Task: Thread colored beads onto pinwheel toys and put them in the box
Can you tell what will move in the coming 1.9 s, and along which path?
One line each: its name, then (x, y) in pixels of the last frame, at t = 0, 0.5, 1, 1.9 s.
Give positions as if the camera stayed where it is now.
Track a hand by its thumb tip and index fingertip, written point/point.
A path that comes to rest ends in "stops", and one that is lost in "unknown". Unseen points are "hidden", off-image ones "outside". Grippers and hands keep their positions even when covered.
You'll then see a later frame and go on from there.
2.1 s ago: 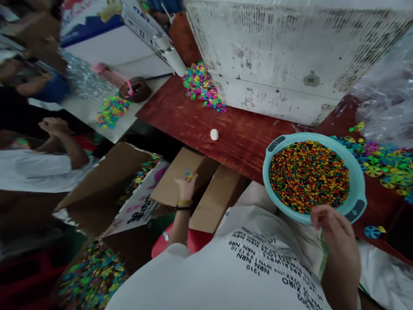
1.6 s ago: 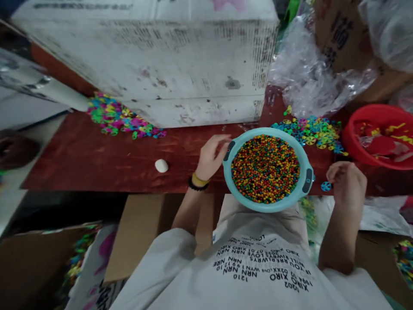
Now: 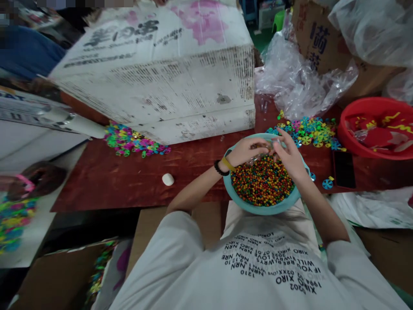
small clear plastic tube: (257, 155) (255, 154) (255, 165) (255, 156)
small clear plastic tube: (274, 148) (279, 161) (281, 165) (271, 163)
left hand: (268, 149)/(266, 146) (261, 156)/(257, 152) (262, 172)/(257, 165) (262, 160)/(264, 155)
right hand: (273, 145)/(271, 135) (283, 163)/(280, 165) (283, 166)/(279, 163) (259, 172)/(268, 165)

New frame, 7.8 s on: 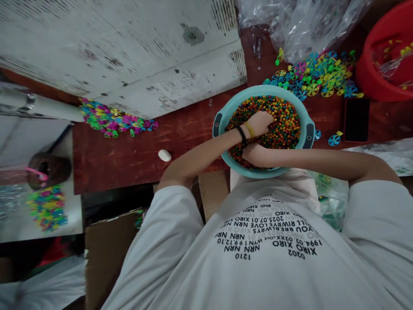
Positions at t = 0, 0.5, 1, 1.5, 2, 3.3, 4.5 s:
small clear plastic tube: hidden hidden hidden (261, 128) hidden (246, 145) (246, 145)

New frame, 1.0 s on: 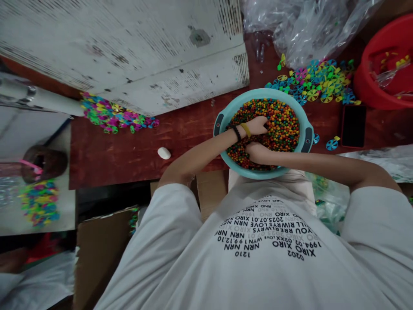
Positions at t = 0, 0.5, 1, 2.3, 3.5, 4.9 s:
small clear plastic tube: hidden (261, 130) hidden (246, 147) (246, 147) (245, 130)
small clear plastic tube: hidden hidden hidden (253, 146) (253, 146) (259, 131)
left hand: (264, 132)/(268, 132) (257, 130)/(258, 130) (253, 132)/(259, 133) (209, 137)/(210, 146) (220, 112)/(222, 113) (240, 137)/(244, 135)

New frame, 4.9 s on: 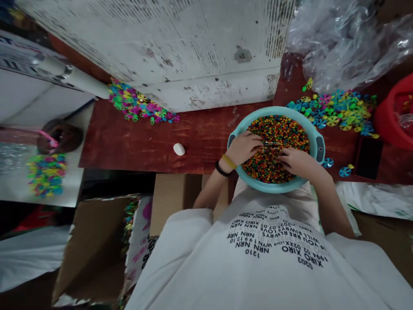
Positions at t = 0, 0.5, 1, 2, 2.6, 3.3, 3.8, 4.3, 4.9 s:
small clear plastic tube: (265, 144) (270, 141) (275, 139) (274, 143) (277, 146) hidden hidden (268, 134) (272, 132)
left hand: (260, 149)/(263, 148) (267, 144)/(265, 145) (274, 144)/(273, 144) (272, 146)/(275, 146) (277, 151)/(274, 152) (268, 148)/(263, 146) (275, 147)/(279, 146) (266, 140)/(265, 139) (278, 151)/(279, 151)
right hand: (282, 162)/(277, 160) (293, 153)/(290, 155) (269, 161)/(266, 163) (275, 162)/(269, 163) (264, 164)/(263, 165) (261, 166)/(257, 164) (261, 167)/(256, 164) (277, 162)/(272, 163) (259, 164)/(254, 163)

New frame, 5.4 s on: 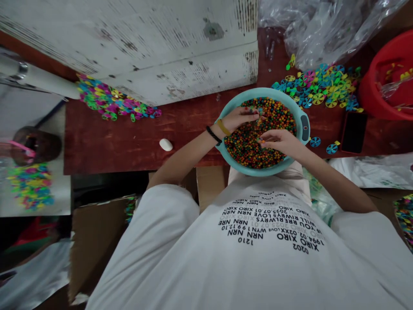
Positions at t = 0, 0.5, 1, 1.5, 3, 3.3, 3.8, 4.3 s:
small clear plastic tube: (258, 112) (256, 116) (257, 122) (257, 122) (256, 118) (256, 117) (258, 121) (263, 125)
small clear plastic tube: (261, 140) (274, 124) (268, 121) (266, 122) (270, 121) (278, 116) (266, 121) (269, 122)
left hand: (259, 117)/(259, 117) (259, 121)/(260, 121) (261, 126)/(257, 130) (261, 125)/(258, 130) (260, 123)/(260, 127) (260, 121)/(260, 122) (260, 123)/(261, 122) (264, 126)/(264, 131)
right hand: (260, 145)/(258, 142) (271, 128)/(271, 124) (267, 124)/(262, 120) (266, 126)/(260, 122) (274, 127)/(270, 125) (280, 121)/(269, 115) (266, 127)/(258, 120) (270, 125)/(265, 124)

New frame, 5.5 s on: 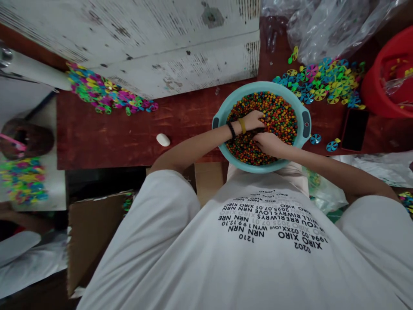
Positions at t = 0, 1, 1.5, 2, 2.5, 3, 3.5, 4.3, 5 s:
small clear plastic tube: (263, 121) hidden hidden hidden (260, 110) (263, 109) (266, 108) (252, 112) (256, 115)
small clear plastic tube: hidden hidden hidden hidden hidden hidden (252, 137) (273, 117) (270, 116)
left hand: (265, 126)/(264, 127) (268, 126)/(266, 127) (255, 121)/(254, 123) (269, 123)/(274, 121) (265, 113)/(265, 108) (260, 124)/(259, 128) (271, 115)/(272, 111) (258, 117)/(260, 113) (260, 120)/(266, 110)
right hand: (256, 142)/(254, 146) (254, 143)/(252, 147) (267, 139)/(265, 141) (251, 143)/(249, 147) (257, 143)/(255, 143) (253, 142)/(250, 145) (251, 136)/(247, 137) (277, 111)/(266, 110) (261, 124)/(264, 120)

